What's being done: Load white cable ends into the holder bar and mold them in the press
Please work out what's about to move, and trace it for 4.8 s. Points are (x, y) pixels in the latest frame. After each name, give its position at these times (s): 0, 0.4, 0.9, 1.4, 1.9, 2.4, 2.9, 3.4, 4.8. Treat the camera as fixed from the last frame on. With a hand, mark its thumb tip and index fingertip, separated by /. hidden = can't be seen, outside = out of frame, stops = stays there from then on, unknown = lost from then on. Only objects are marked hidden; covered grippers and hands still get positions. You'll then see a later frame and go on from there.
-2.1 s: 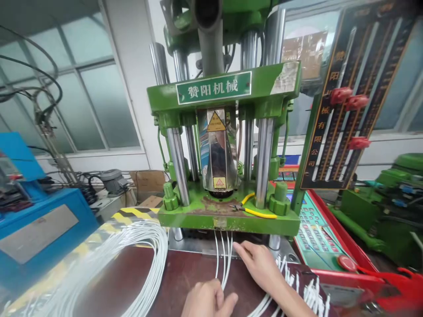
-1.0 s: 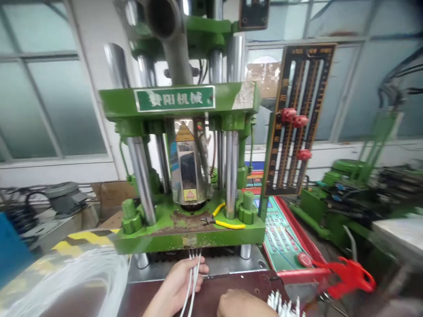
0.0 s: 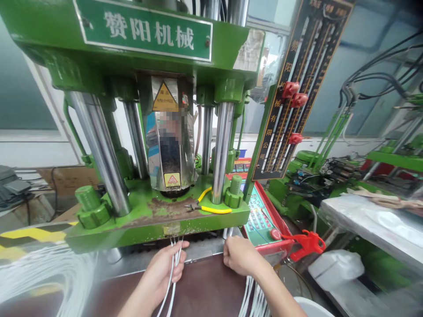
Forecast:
bunch of white cables: (174, 269) (173, 265) (173, 269) (173, 260) (175, 256) (175, 255) (176, 265) (175, 267) (173, 259)
left hand: (184, 241)/(187, 243) (184, 240)/(187, 241) (184, 241)/(188, 241) (184, 241)/(187, 241) (184, 241)/(186, 242) (185, 245)/(187, 247) (183, 253)/(186, 255) (182, 253)/(185, 255) (178, 244)/(184, 245)
right hand: (233, 256)/(231, 258) (259, 243)/(255, 245) (199, 261)/(192, 256) (197, 265)/(192, 258) (197, 264)/(192, 257) (197, 269)/(193, 261) (195, 274)/(190, 270) (194, 272)/(189, 270) (197, 224)/(195, 225)

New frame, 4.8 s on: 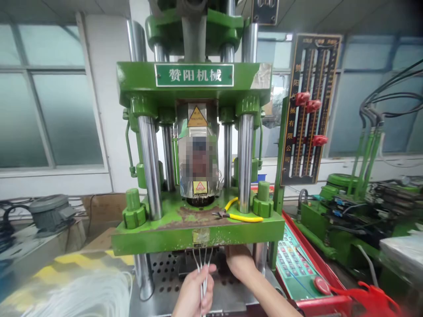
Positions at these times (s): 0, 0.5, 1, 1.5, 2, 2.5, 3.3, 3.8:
metal holder bar: hidden hidden (208, 289) (219, 295) (217, 300) (213, 302) (212, 309) (218, 310)
bunch of white cables: (204, 282) (211, 304) outside outside outside outside outside outside

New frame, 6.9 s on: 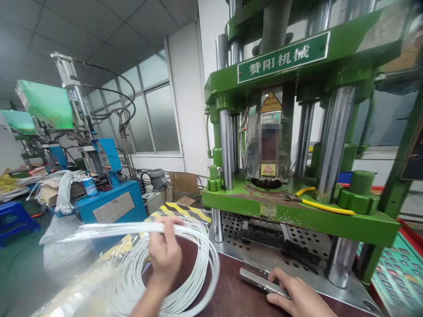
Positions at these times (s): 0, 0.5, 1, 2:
metal holder bar: (264, 284) (259, 283) (270, 285) (280, 298)
bunch of white cables: (162, 229) hidden hidden outside
left hand: (173, 224)/(180, 227) (233, 301)/(227, 297) unknown
right hand: (272, 293)/(273, 286) (262, 296)/(269, 286) (272, 294)/(276, 282) outside

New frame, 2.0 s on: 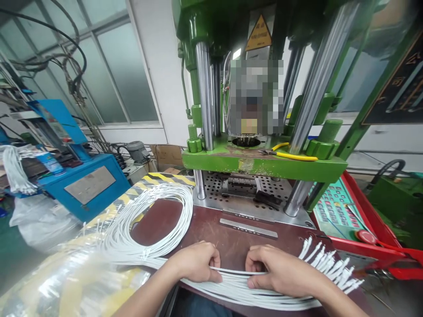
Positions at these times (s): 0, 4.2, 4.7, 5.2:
metal holder bar: (249, 229) (252, 224) (246, 218) (266, 219)
right hand: (251, 284)/(254, 275) (279, 226)/(269, 228) (254, 226)/(253, 223) (265, 211)/(255, 205)

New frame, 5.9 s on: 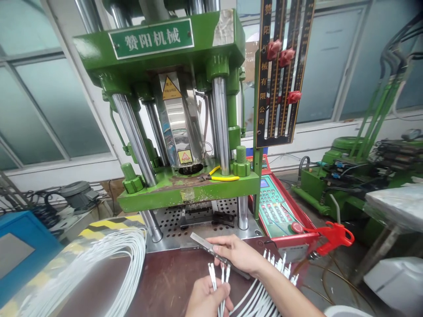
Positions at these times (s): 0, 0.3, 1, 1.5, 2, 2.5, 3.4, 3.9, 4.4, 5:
metal holder bar: (217, 253) (217, 252) (220, 254) (220, 254) (205, 266) (198, 275) (198, 275) (207, 266) (215, 257) (216, 252)
bunch of white cables: (219, 284) (219, 284) (215, 284) (213, 282) (200, 285) (194, 288) (196, 291) (200, 289) (204, 287) (208, 281)
left hand: (231, 278)/(227, 294) (227, 275)/(227, 285) (222, 273)/(220, 283) (221, 275)/(222, 283) (211, 274)/(212, 288) (203, 273)/(204, 289) (208, 279)/(209, 299) unknown
right hand: (213, 248)/(206, 240) (214, 248)/(207, 239) (217, 249)/(209, 242) (217, 251)/(209, 245) (217, 269)/(215, 269) (206, 258)/(206, 261) (220, 250)/(219, 254) unknown

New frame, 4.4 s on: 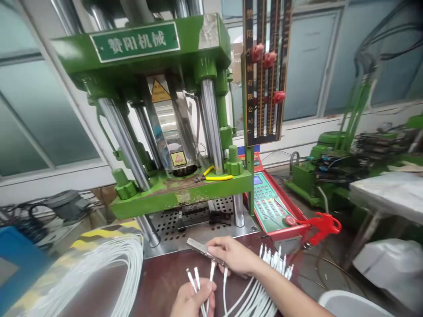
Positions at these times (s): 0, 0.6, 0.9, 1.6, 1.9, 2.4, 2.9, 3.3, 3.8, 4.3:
bunch of white cables: (204, 287) (208, 281) (208, 284) (211, 293) (212, 297) (214, 285) (218, 285) (218, 287) (220, 286) (220, 285)
left hand: (211, 282)/(215, 291) (218, 276)/(221, 287) unknown
right hand: (209, 249)/(206, 251) (210, 247)/(203, 248) (208, 246)/(201, 248) (220, 251)/(214, 250) (212, 251)/(205, 255) (212, 252)/(205, 254) (215, 262)/(208, 254) (216, 266)/(208, 252) stops

